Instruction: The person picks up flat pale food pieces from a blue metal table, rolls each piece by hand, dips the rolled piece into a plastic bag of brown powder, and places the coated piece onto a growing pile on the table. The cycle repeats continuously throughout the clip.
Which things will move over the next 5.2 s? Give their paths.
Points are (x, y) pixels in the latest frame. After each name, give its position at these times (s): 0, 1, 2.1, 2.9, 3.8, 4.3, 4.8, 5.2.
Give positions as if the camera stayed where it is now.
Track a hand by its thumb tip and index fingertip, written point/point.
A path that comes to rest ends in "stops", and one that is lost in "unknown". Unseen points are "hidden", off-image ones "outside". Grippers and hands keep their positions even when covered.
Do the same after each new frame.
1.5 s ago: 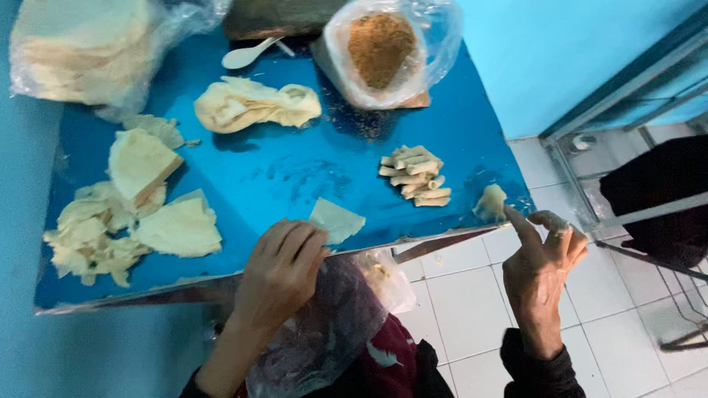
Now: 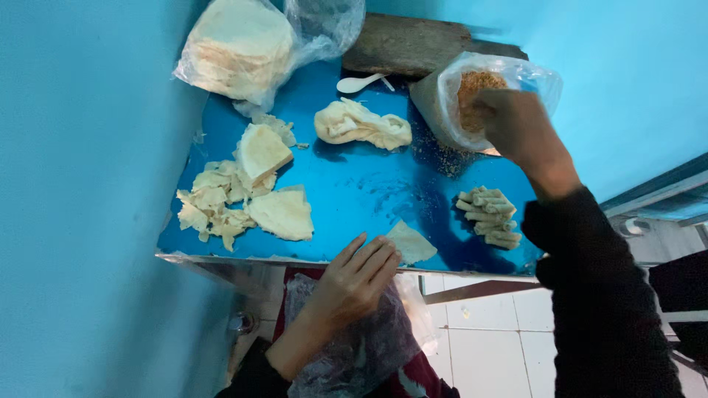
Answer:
left hand: (387, 274)/(394, 255) (384, 248)/(377, 243) (386, 262)/(397, 247) (392, 257)/(397, 247) (390, 262)/(399, 251) (391, 253)/(397, 247) (394, 259)/(397, 250) (393, 235)/(394, 235)
right hand: (481, 119)/(472, 107) (412, 219)/(421, 190) (437, 251)/(433, 216) (432, 252)/(428, 213) (428, 250)/(430, 213) (411, 266)/(409, 225) (417, 263)/(418, 228) (414, 236)/(410, 202)

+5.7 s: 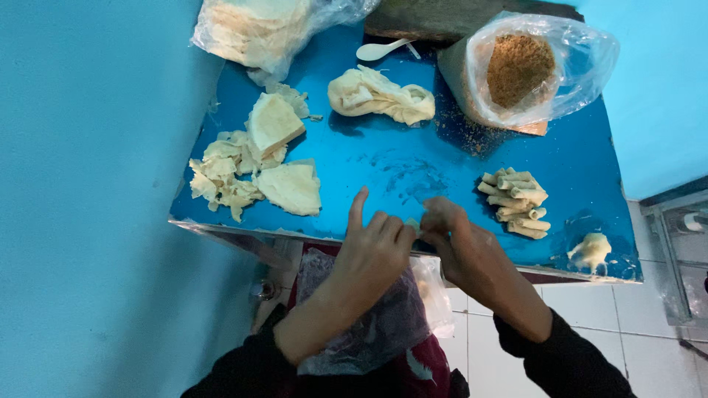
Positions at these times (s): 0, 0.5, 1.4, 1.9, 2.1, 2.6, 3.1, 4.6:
thin pale pastry wrapper: (415, 229) (407, 217) hidden hidden hidden hidden hidden hidden
thin pale pastry wrapper: hidden hidden (291, 183) (354, 184) (406, 206) (413, 216) (405, 217) (404, 218)
left hand: (400, 242)/(400, 240) (413, 235)/(390, 187) (283, 179)/(275, 156) (339, 210)/(333, 185) (390, 239)/(386, 220) (397, 259)/(402, 227) (380, 250)/(385, 230) (379, 231)/(366, 227)
right hand: (431, 239)/(431, 210) (440, 249)/(422, 203) (291, 188)/(295, 129) (385, 179)/(354, 136) (455, 225)/(431, 186) (616, 306)/(586, 280) (425, 208)/(395, 188) (489, 99)/(505, 72)

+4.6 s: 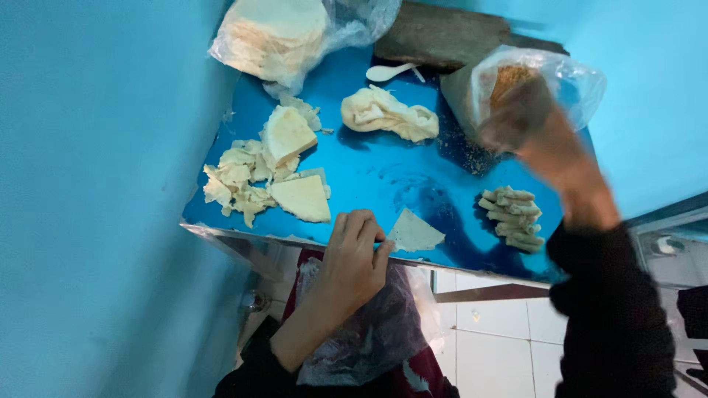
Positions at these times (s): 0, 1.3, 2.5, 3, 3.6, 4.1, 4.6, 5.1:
thin pale pastry wrapper: (415, 232) (418, 229) (413, 223) (410, 225) (410, 217) (456, 216) hidden hidden
left hand: (390, 244)/(379, 240) (399, 261)/(413, 240) (398, 240)/(400, 237) (397, 224)/(400, 219) (406, 246)/(395, 221) (314, 212)/(302, 185) (306, 195)/(300, 188) (284, 169)/(289, 155)
right hand: (493, 127)/(507, 104) (444, 240)/(438, 203) (427, 240)/(425, 212) (421, 224)/(412, 191) (429, 238)/(419, 205) (452, 216)/(462, 193) (565, 224)/(595, 203) (312, 187)/(317, 148)

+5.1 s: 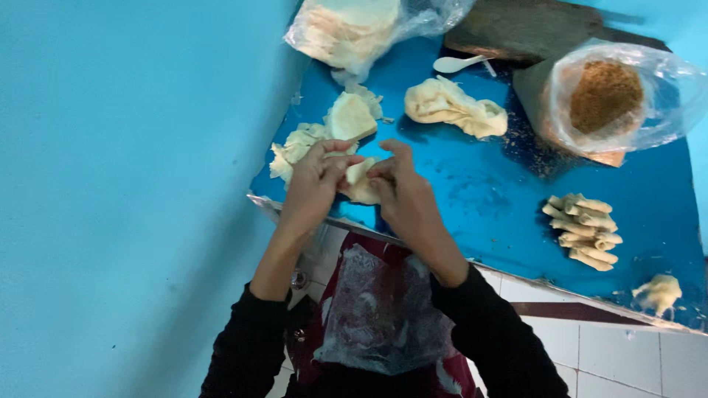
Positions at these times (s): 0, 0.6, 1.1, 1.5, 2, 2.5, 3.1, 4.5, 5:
thin pale pastry wrapper: (360, 171) (369, 172) (366, 174) (430, 159) (441, 215) (512, 213) (520, 237) (485, 247) (484, 243)
left hand: (346, 158)/(351, 145) (362, 179)/(362, 159) (359, 180)/(353, 166) (350, 177)/(347, 163) (435, 213)/(445, 202) (399, 253)/(408, 239) (372, 243)/(379, 231) (450, 277)/(462, 256) (447, 269)/(465, 250)
right hand: (370, 179)/(380, 139) (373, 181)/(394, 145) (383, 179)/(400, 147) (454, 156)/(474, 127) (472, 205)/(480, 154) (521, 197)/(521, 169) (521, 220)/(514, 195) (705, 383)/(669, 337) (500, 248)/(482, 217)

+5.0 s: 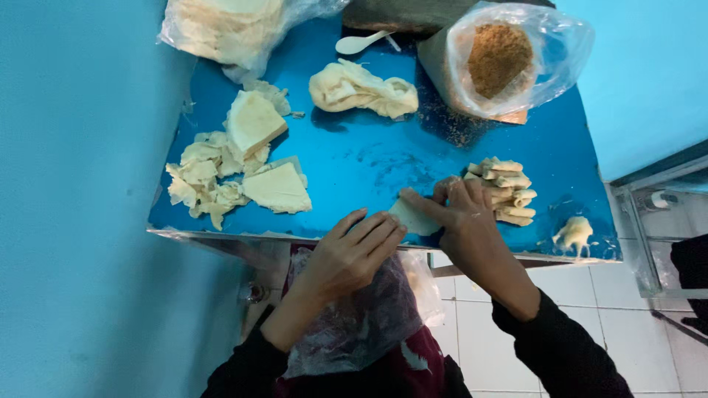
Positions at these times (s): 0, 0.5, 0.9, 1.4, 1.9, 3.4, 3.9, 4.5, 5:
thin pale pastry wrapper: (415, 216) (408, 213) (416, 213) (412, 209) (410, 211) (413, 210) (414, 200) (415, 206) (419, 213)
left hand: (386, 249)/(399, 226) (386, 250)/(398, 228) (386, 247)/(400, 227) (383, 227)/(381, 210) (387, 219)/(376, 214) (396, 226)/(405, 217) (403, 219)/(405, 210) (398, 204)/(400, 197) (398, 231)/(400, 222)
right hand: (431, 217)/(408, 192) (437, 239)/(418, 218) (504, 77)/(490, 54) (471, 77)/(489, 32) (463, 145)/(471, 113) (438, 231)/(429, 184) (423, 204)/(417, 162) (415, 215)/(419, 164) (428, 220)/(433, 183)

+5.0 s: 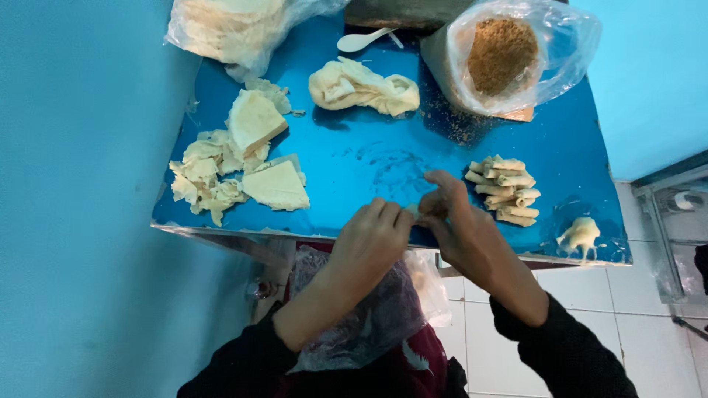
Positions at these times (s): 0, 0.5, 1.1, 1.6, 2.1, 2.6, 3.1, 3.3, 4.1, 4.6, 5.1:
thin pale pastry wrapper: (416, 214) (406, 203) (464, 205) stops
thin pale pastry wrapper: hidden hidden (310, 183) (371, 172) (390, 188) (396, 190) (396, 199) (394, 198) (407, 203) (489, 194) (418, 219)
left hand: (397, 232)/(400, 223) (400, 215)/(377, 168) (302, 177)/(294, 173) (361, 178)/(362, 161) (386, 201)/(373, 163) (384, 202)/(382, 177) (393, 208)/(381, 182) (384, 205)/(381, 186) (381, 204)/(376, 193) (295, 179)/(295, 170) (396, 248)/(399, 226)
right hand: (428, 221)/(432, 184) (437, 224)/(416, 180) (370, 217)/(375, 172) (378, 189)/(396, 133) (424, 189)/(444, 149) (413, 200)/(432, 169) (412, 212)/(425, 178) (412, 209)/(422, 177) (424, 199)/(449, 163) (483, 182)/(526, 141) (603, 278)/(583, 242)

